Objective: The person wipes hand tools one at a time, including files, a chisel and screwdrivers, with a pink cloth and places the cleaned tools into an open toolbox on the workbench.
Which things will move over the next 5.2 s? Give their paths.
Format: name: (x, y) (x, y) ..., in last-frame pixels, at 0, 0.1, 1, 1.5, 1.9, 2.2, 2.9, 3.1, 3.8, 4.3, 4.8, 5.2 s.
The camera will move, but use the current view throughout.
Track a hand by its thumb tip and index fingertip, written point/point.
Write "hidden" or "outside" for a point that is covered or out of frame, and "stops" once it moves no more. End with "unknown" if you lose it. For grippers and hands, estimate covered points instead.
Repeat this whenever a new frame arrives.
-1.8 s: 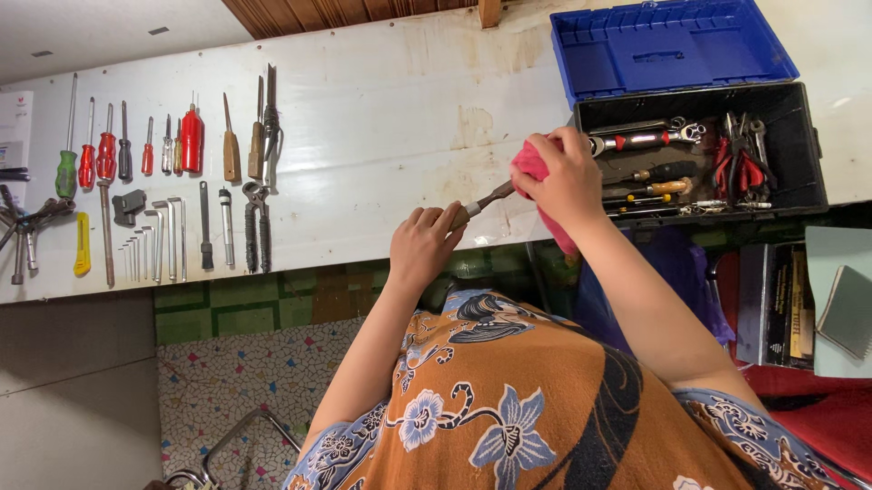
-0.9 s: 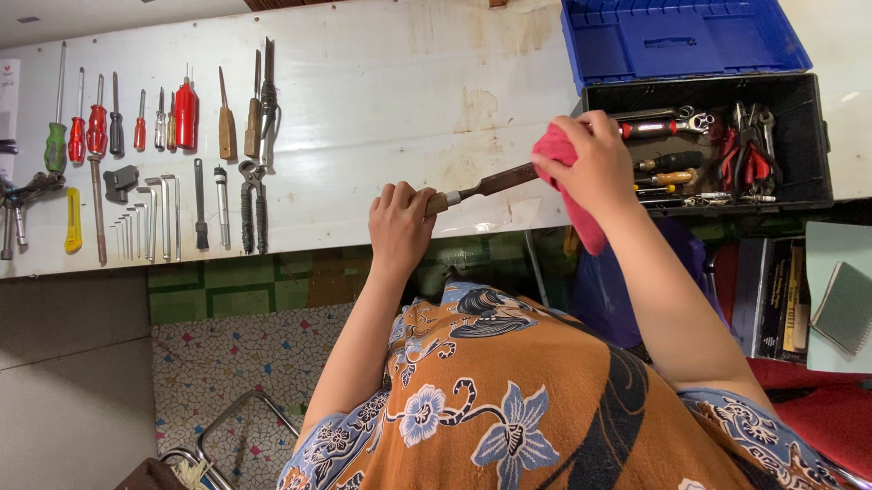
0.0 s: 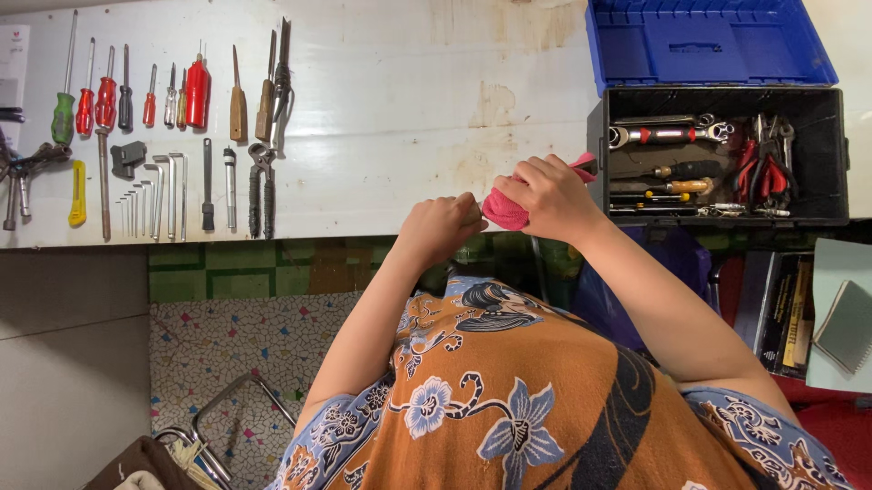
wood-handled chisel: (496, 207) (497, 206) (493, 195) (480, 184) (501, 197) (502, 202) (492, 178) (513, 175) (491, 182) (492, 194) (476, 198) (485, 201)
pink cloth: (518, 203) (518, 201) (526, 196) (587, 189) (548, 190) (543, 203) (576, 189) (516, 200) (532, 170) (568, 167) (588, 171) (544, 175)
left hand: (483, 223)/(463, 216) (480, 219)/(461, 213) (476, 209)/(459, 195) (454, 200)/(439, 184) (471, 205)/(467, 191) (472, 209)/(471, 193) (475, 205)/(459, 202) (478, 185)/(489, 218) (471, 193)/(474, 221) (472, 203)/(465, 228) (456, 201)/(448, 224) (466, 209)/(453, 221)
right hand: (502, 209)/(501, 186) (508, 210)/(501, 184) (523, 205)/(498, 173) (576, 190)/(576, 140) (523, 221)/(529, 134) (508, 224)/(519, 177) (567, 164)/(603, 132) (487, 213)/(509, 189) (512, 176)/(535, 156) (553, 141)/(570, 128) (588, 126)/(607, 114) (515, 180)/(542, 144)

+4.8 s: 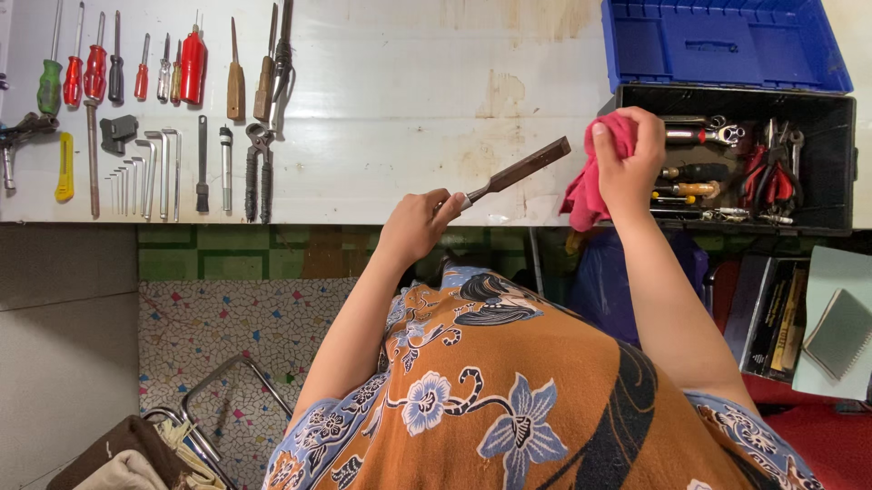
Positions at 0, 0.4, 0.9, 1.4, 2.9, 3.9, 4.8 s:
wood-handled chisel: (481, 192) (489, 196) (498, 177) (518, 158) (477, 169) (458, 157) (437, 138)
pink cloth: (597, 170) (553, 172) (570, 180) (514, 198) (517, 208) (516, 200) (508, 245)
left hand: (460, 194)/(450, 218) (470, 203)/(456, 215) (474, 190)/(478, 187) (487, 182)/(492, 180) (471, 159)/(469, 160) (470, 166)/(486, 160) (453, 141)/(464, 148)
right hand: (599, 123)/(620, 112) (522, 176)/(553, 140) (634, 118)/(596, 128) (520, 170)/(512, 161) (494, 209)/(498, 175) (507, 212)/(506, 171) (484, 252)/(487, 216)

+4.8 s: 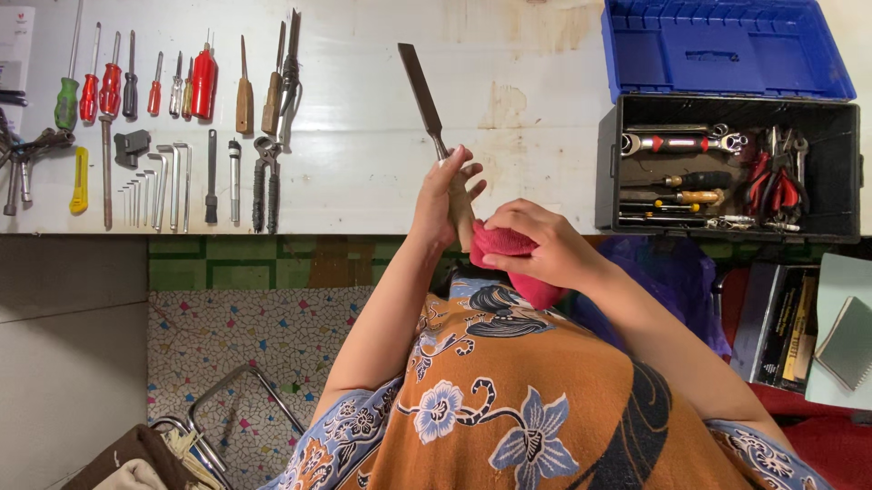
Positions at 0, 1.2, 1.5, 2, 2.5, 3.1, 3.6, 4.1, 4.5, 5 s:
wood-handled chisel: (440, 148) (438, 148) (449, 142) (482, 135) (460, 128) (465, 131) (453, 133) (464, 146) (449, 145) (434, 144)
pink cloth: (511, 253) (493, 205) (509, 235) (528, 182) (499, 223) (500, 207) (528, 206) (492, 217) (526, 259) (506, 247)
left hand: (456, 151)/(467, 157) (445, 140)/(479, 137) (447, 148)/(469, 141) (466, 146)/(494, 133) (457, 145)/(470, 130) (461, 146)/(465, 137) (445, 143)/(468, 129) (453, 149)/(481, 143) (439, 146)/(465, 145) (428, 145)/(448, 151)
right hand: (487, 260)/(490, 225) (475, 235)/(498, 160) (494, 219)/(507, 166) (523, 173)/(545, 129) (485, 245)/(479, 218) (485, 221)/(483, 190) (510, 203)/(514, 166) (480, 237)/(473, 207) (504, 259)/(491, 227) (499, 259)/(487, 229)

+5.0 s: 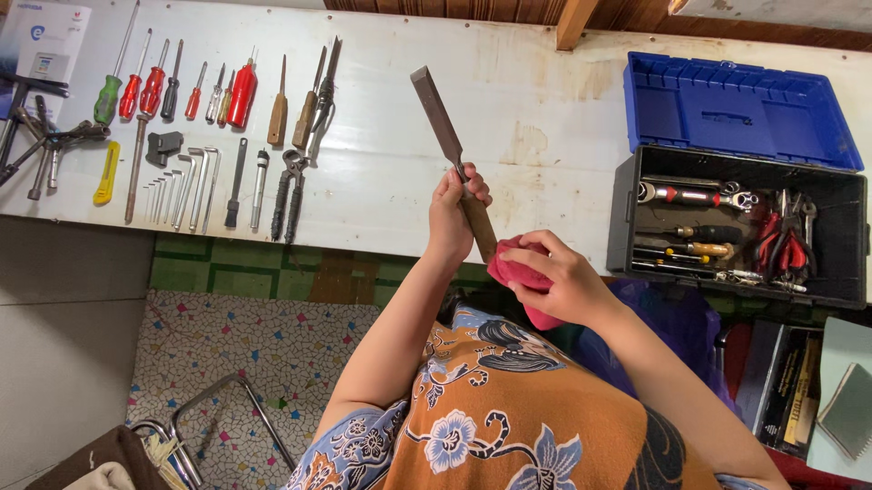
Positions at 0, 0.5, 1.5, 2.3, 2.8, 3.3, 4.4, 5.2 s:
wood-handled chisel: (459, 167) (473, 174) (493, 163) (521, 186) (529, 182) (514, 214) (523, 244) (518, 248)
pink cloth: (522, 274) (511, 235) (525, 238) (535, 232) (544, 204) (560, 201) (558, 217) (554, 231)
left hand: (453, 168)/(472, 175) (464, 175)/(488, 181) (488, 171)/(512, 162) (472, 183)/(516, 165) (519, 204)/(525, 190) (503, 213)/(504, 198) (517, 248)/(500, 196) (497, 269)/(500, 201)
right hand: (513, 285)/(505, 254) (501, 247)/(507, 205) (506, 248)/(532, 197) (517, 244)/(519, 210) (528, 202)/(537, 174) (549, 205)/(569, 166) (529, 236)/(537, 212) (535, 260)/(515, 216)

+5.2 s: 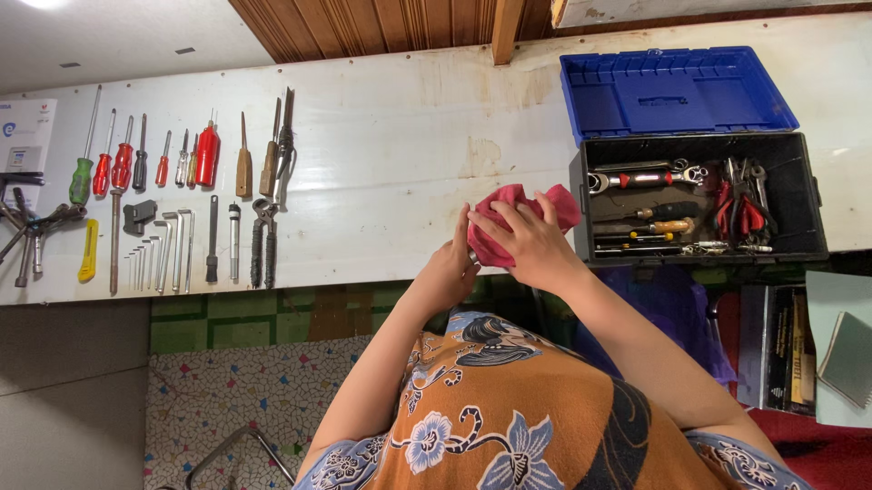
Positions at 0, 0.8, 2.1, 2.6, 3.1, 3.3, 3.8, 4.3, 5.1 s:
wood-handled chisel: (486, 245) (486, 239) (489, 220) (485, 225) (492, 197) (470, 183) (511, 215) (509, 212) (483, 246)
pink cloth: (515, 223) (518, 227) (506, 214) (541, 212) (500, 201) (507, 223) (492, 237) (505, 242) (524, 261)
left hand: (471, 269)/(460, 204) (471, 266)/(452, 263) (478, 237)/(455, 235) (477, 246)/(451, 240) (476, 239)/(466, 217) (472, 236)/(461, 216) (478, 222)/(478, 258) (488, 225)/(476, 240) (469, 249)/(440, 247)
right hand: (504, 255)/(474, 215) (499, 244)/(510, 187) (495, 237)/(488, 198) (543, 219)/(524, 192) (494, 220)/(482, 181) (507, 234)/(493, 199) (499, 229)/(494, 187) (503, 220)/(505, 219) (513, 261)/(495, 227)

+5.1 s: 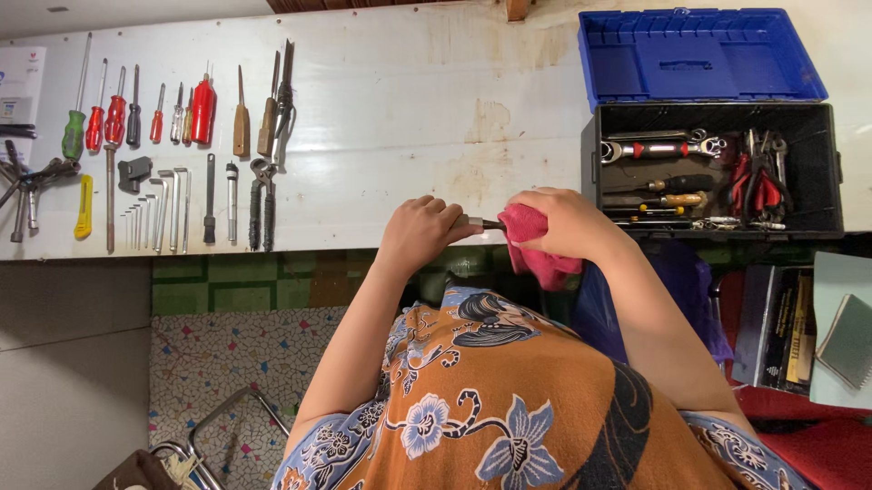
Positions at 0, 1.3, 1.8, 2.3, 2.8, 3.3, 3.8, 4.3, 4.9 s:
wood-handled chisel: (492, 225) (470, 221) (490, 225) (454, 212) (485, 226) (441, 208) (487, 213) (467, 219) (466, 219)
pink cloth: (534, 241) (576, 245) (521, 233) (568, 226) (535, 243) (586, 206) (543, 210) (537, 230) (553, 231)
left hand: (477, 227)/(446, 224) (453, 221)/(422, 223) (475, 225)/(451, 221) (437, 216)/(410, 214) (467, 225)/(442, 219) (427, 211)/(402, 211) (472, 220)/(456, 223) (452, 219)/(432, 227) (450, 220)/(428, 227)
right hand: (523, 241)/(505, 204) (558, 234)/(544, 209) (506, 263)/(493, 186) (570, 227)/(576, 189) (533, 248)/(522, 218) (580, 213)/(593, 173) (569, 167)/(570, 173) (548, 189)/(552, 190) (547, 207)/(551, 200)

